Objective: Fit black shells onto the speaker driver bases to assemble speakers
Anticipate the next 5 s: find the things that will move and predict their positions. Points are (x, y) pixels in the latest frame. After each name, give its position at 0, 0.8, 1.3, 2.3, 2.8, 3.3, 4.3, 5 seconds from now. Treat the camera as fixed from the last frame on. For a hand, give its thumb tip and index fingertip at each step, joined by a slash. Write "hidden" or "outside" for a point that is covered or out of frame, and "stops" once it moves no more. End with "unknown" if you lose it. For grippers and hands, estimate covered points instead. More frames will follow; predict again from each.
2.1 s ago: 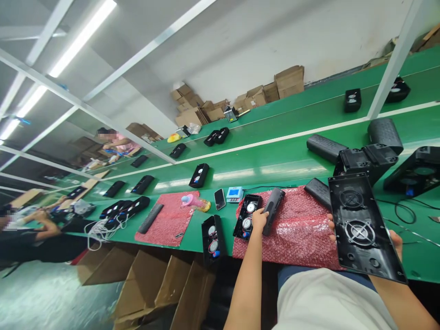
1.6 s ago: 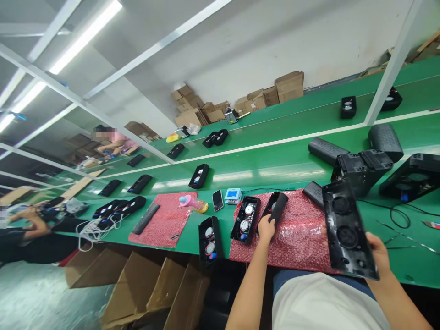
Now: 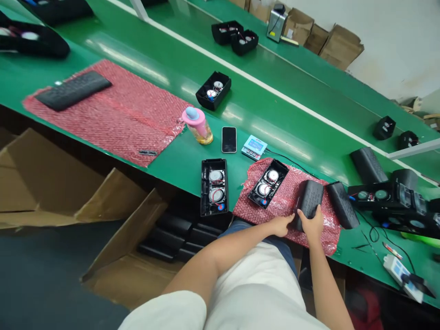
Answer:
black curved speaker shell: (310, 202) (309, 199) (310, 200) (307, 211) stops
black speaker driver base: (268, 182) (268, 182) (268, 182) (268, 182) (266, 183) (267, 185) (269, 193) hidden
black curved speaker shell: (342, 204) (342, 204) (342, 204) (344, 204) (343, 194) (306, 185) (268, 183) (268, 181)
left hand: (284, 231)/(295, 213) (281, 230)/(295, 217) (282, 230)/(295, 218) (279, 227)/(287, 219) (263, 209)/(267, 200) (262, 225)/(265, 205) (266, 199)/(247, 193) (267, 198)/(249, 195)
right hand: (300, 209)/(319, 204) (300, 208)/(320, 205) (300, 209)/(320, 205) (325, 195)/(335, 190) (345, 193)/(341, 187) (301, 192)/(299, 172) (280, 182)/(260, 176) (280, 181)/(260, 175)

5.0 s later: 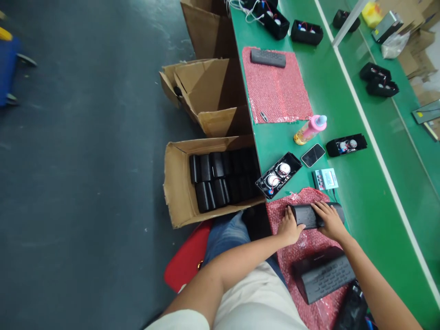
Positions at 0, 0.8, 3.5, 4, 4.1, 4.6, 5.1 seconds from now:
black curved speaker shell: (315, 215) (317, 216) hidden hidden hidden (308, 213) (322, 221)
black curved speaker shell: hidden hidden (206, 196) (207, 183) (210, 182) (230, 160) (329, 284)
left hand: (303, 226)/(288, 207) (302, 227)/(288, 208) (212, 197)/(202, 195) (208, 191)/(206, 190) (210, 188)/(208, 187) (227, 168)/(214, 173) (339, 300)/(330, 253)
right hand: (323, 226)/(311, 205) (357, 199)/(378, 195) unknown

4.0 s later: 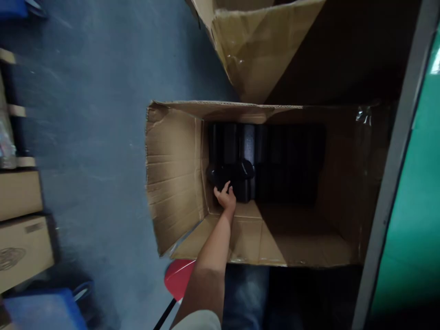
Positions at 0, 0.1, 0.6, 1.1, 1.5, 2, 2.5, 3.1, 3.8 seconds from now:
black curved speaker shell: (230, 172) (233, 175) hidden hidden hidden hidden hidden hidden outside

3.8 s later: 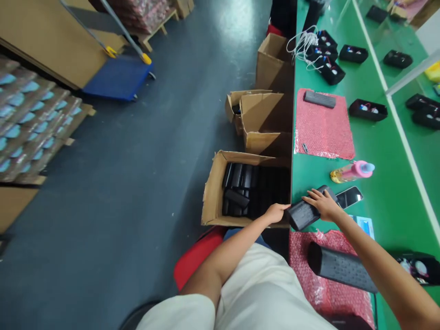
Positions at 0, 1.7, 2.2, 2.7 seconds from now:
left hand: (283, 211)/(291, 205) (310, 218)/(312, 201) (327, 209)/(328, 192) (308, 218)/(319, 195)
right hand: (323, 210)/(303, 197) (340, 262)/(348, 254) unknown

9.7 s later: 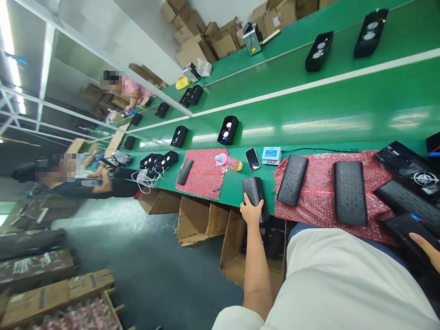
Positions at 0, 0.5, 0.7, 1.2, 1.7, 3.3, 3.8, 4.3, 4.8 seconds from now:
black curved speaker shell: (407, 202) (407, 202) (407, 202) (407, 202) (407, 202) (410, 205) (417, 217) stops
black speaker driver base: hidden hidden hidden (409, 242) (410, 217) (360, 187) (361, 188) (361, 190) (358, 191)

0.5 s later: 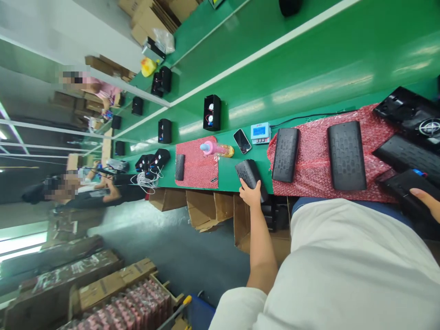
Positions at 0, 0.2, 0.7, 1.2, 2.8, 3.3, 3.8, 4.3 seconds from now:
black curved speaker shell: (407, 156) (407, 156) (407, 156) (407, 156) (411, 163) (418, 173) stops
black speaker driver base: hidden hidden (408, 200) (410, 176) (358, 152) (359, 153) (358, 155) (355, 157)

